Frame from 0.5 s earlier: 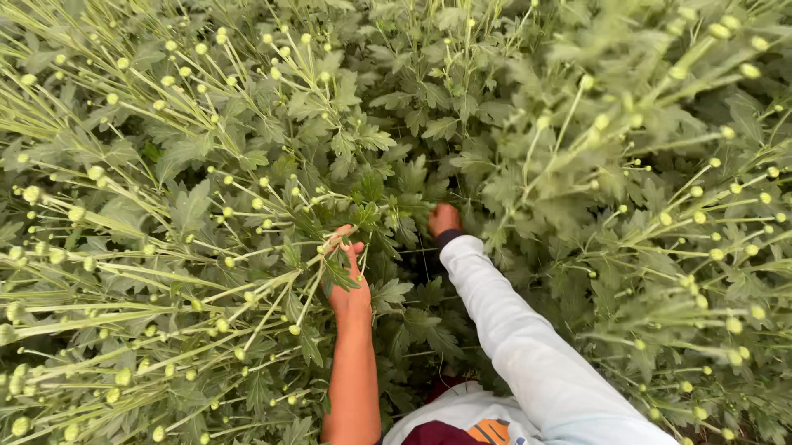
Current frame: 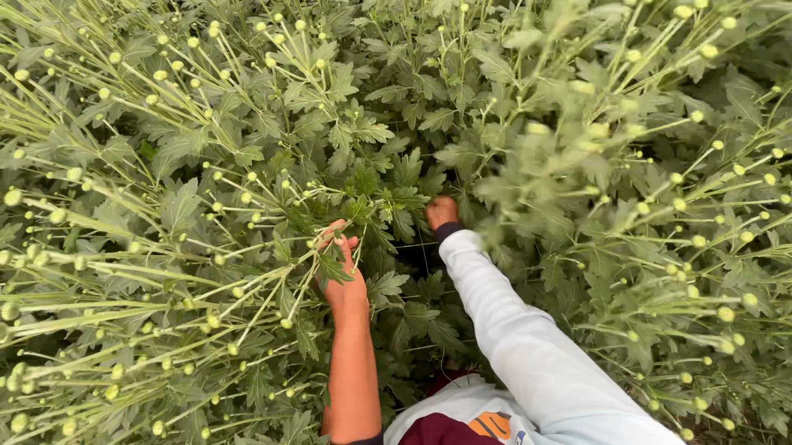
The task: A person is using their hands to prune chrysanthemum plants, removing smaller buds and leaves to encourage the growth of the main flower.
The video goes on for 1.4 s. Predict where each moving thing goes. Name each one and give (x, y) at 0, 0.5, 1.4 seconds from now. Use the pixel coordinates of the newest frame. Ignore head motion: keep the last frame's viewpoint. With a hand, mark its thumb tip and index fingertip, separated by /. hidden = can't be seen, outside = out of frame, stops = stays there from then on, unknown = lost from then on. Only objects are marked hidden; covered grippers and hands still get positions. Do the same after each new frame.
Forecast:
bunch of leafy chrysanthemum shoots: (334, 242) (338, 243) (358, 246)
left hand: (335, 241)/(340, 225) (348, 241)/(349, 230) (348, 255)/(358, 243)
right hand: (432, 213)/(431, 216) (415, 212)/(418, 214) (410, 185)/(407, 181)

